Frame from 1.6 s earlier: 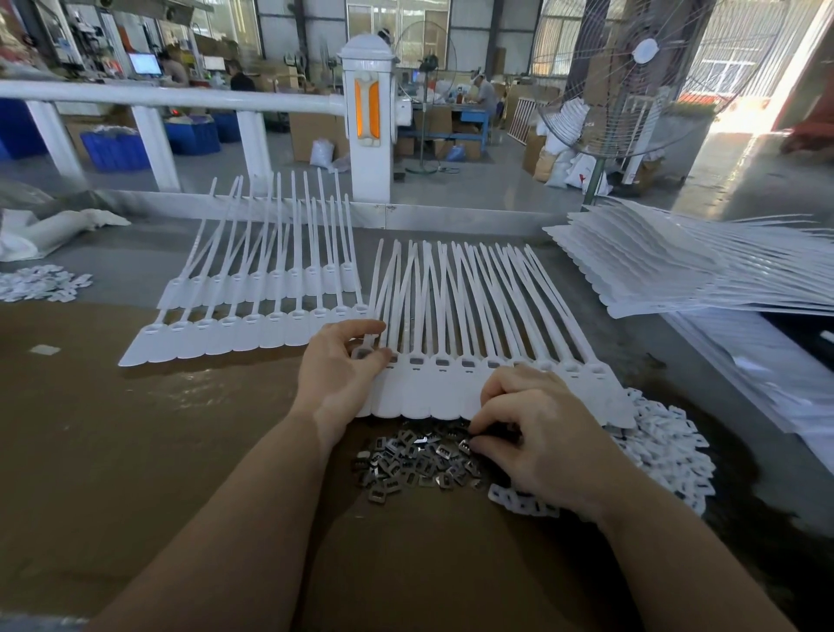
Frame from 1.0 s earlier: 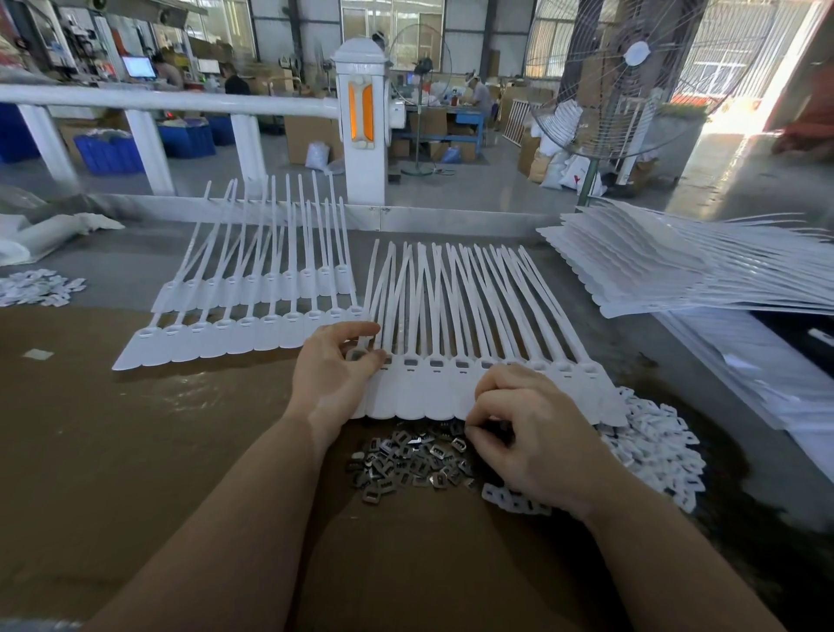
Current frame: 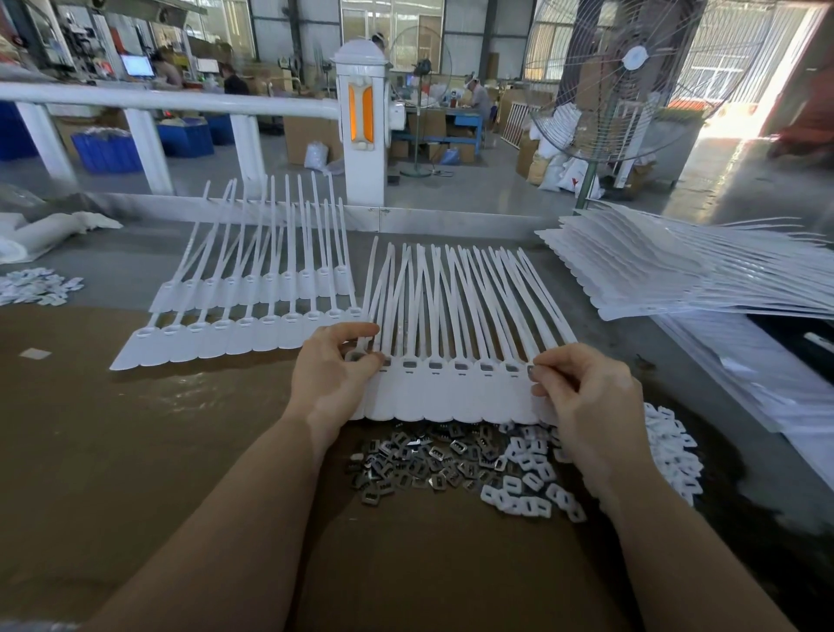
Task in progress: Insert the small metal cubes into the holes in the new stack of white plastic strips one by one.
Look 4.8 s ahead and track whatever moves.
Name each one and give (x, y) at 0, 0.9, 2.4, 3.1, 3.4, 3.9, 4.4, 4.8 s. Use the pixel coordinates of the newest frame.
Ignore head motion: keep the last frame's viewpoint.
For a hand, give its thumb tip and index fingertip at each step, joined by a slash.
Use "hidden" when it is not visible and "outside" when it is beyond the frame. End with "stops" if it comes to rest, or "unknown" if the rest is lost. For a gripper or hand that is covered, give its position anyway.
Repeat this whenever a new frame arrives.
small metal insert: hidden hidden hidden (449, 441) (453, 433) (492, 385) (506, 375) (555, 355)
right hand: (536, 363)/(530, 361) (541, 353)/(535, 361) (448, 437)/(446, 429) (441, 448)/(444, 437) (451, 429)/(453, 434) (490, 384)/(485, 385) (505, 374)/(501, 372) (557, 357)/(552, 347)

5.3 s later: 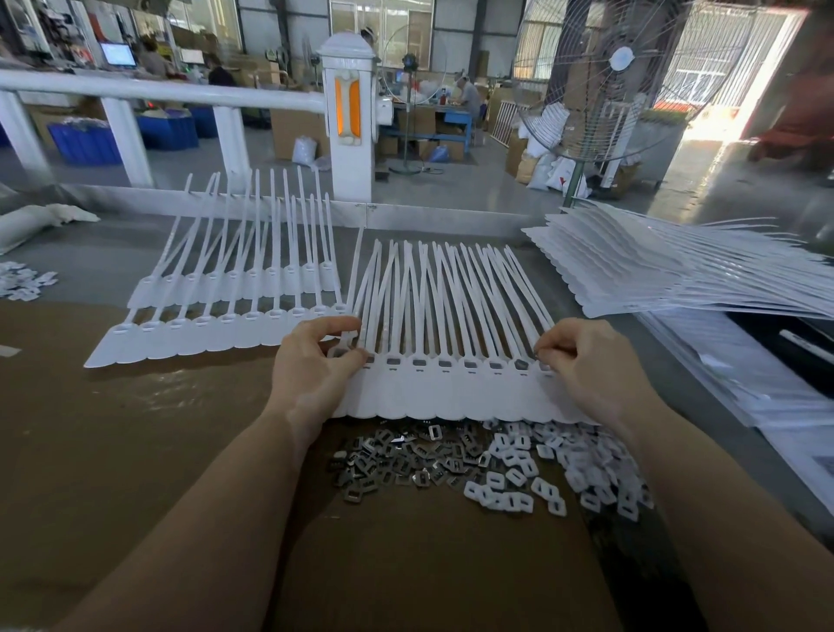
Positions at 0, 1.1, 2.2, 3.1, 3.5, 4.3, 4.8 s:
small metal insert: (540, 358) (526, 354) (520, 356) (547, 366) stops
right hand: (546, 345)/(533, 351) (530, 345)/(521, 350) (526, 346)/(520, 355) (554, 348)/(543, 350) (499, 372)/(485, 367) (449, 434)/(427, 426) (446, 426)/(442, 430)

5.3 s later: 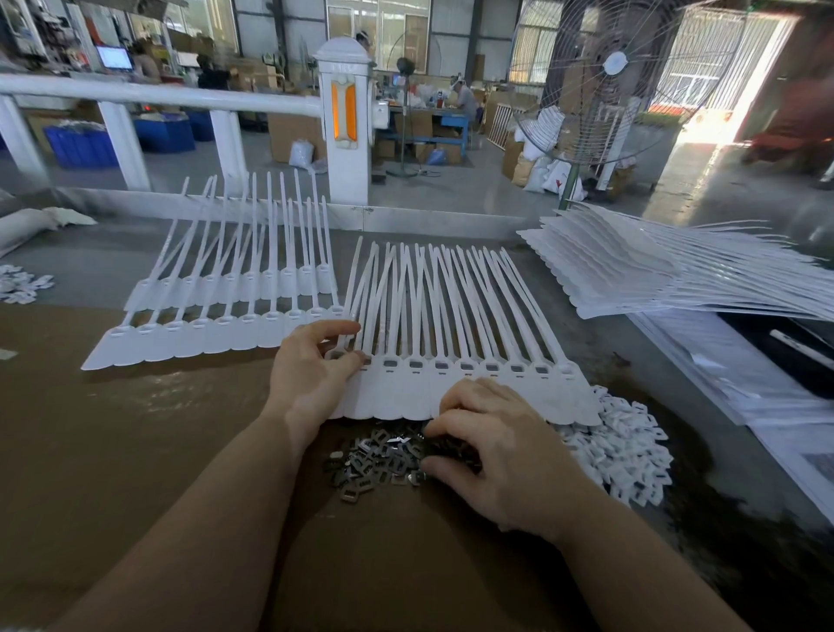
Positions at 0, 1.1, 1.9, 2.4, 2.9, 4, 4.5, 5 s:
small metal insert: hidden (445, 417) (557, 360) (572, 345) (580, 336) (538, 348) (572, 349) (568, 365)
right hand: (420, 458)/(428, 440) (442, 411)/(453, 419) (564, 350)/(553, 353) (577, 338)/(570, 346) (583, 332)/(574, 343) (539, 355)/(533, 347) (575, 351)/(569, 349) (571, 360)/(566, 364)

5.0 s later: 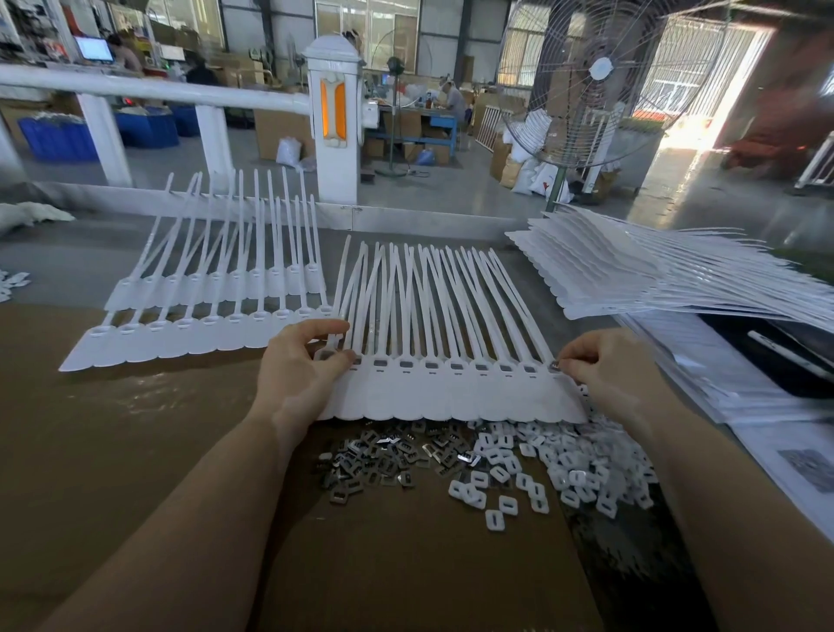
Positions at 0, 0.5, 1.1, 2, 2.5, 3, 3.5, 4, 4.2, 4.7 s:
left hand: (354, 347)/(351, 320) (354, 347)/(351, 321) (356, 348)/(351, 323) (359, 340)/(356, 328) (357, 341)/(356, 330) (357, 341)/(354, 330) (356, 341)/(355, 330) (420, 350)/(423, 346) (467, 406)/(474, 405) (497, 429)/(512, 417)
right hand: (559, 360)/(554, 364) (568, 354)/(555, 361) (437, 383)/(422, 380) (465, 378)/(451, 375) (507, 375)/(485, 358) (506, 381)/(477, 365) (505, 383)/(475, 369) (510, 359)/(477, 356) (503, 351)/(470, 349) (501, 356)/(476, 351)

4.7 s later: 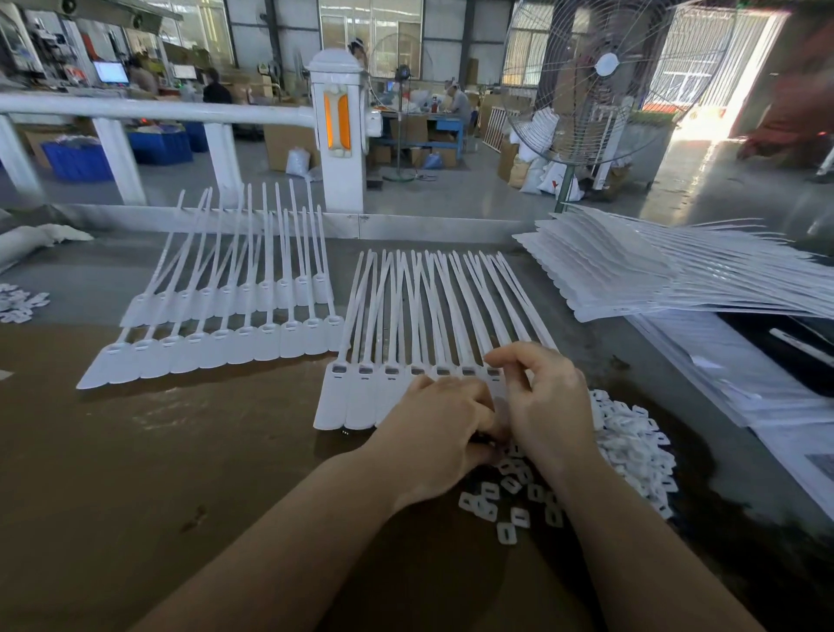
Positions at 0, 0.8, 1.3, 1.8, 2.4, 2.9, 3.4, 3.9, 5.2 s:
small white plastic cap: (500, 446) (353, 321) (347, 354) (346, 366) stops
left hand: (508, 439)/(524, 425) (349, 317)/(355, 311) (342, 354)/(349, 344) (336, 368)/(352, 363) (344, 368)/(345, 359) (344, 365)/(344, 363) (329, 351)/(335, 352) (339, 354)/(346, 356) (340, 357)/(342, 351)
right hand: (510, 363)/(484, 359) (508, 366)/(482, 359) (499, 373)/(475, 372) (497, 374)/(475, 373) (497, 375)/(476, 377) stops

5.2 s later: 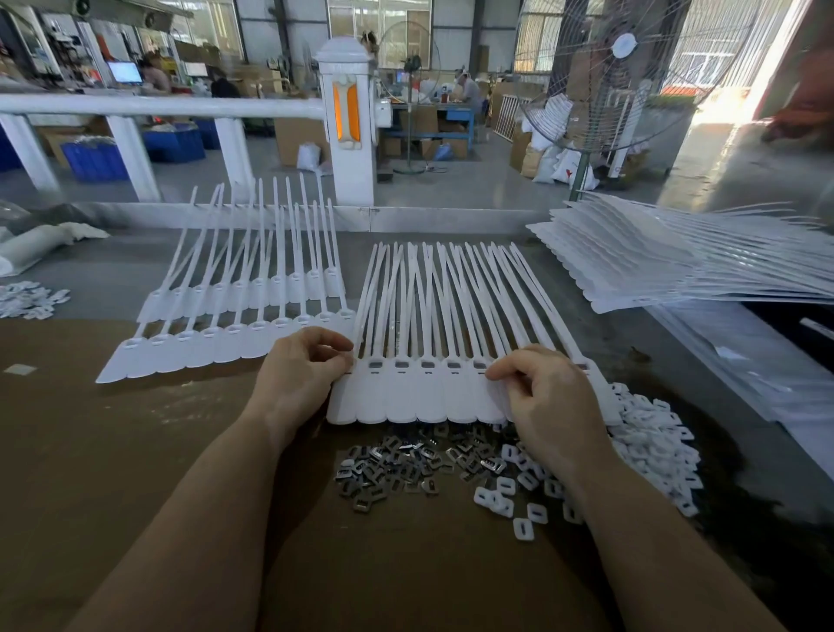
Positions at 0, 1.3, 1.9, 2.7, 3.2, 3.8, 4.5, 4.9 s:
small white plastic cap: hidden (421, 354) (380, 361) stops
left hand: (352, 350)/(354, 345) (423, 357)/(430, 350) (376, 357)/(382, 354) (370, 347)/(387, 355) (380, 357)/(379, 359) (359, 344)/(372, 342) (376, 355)/(374, 341) (370, 352)/(376, 349)

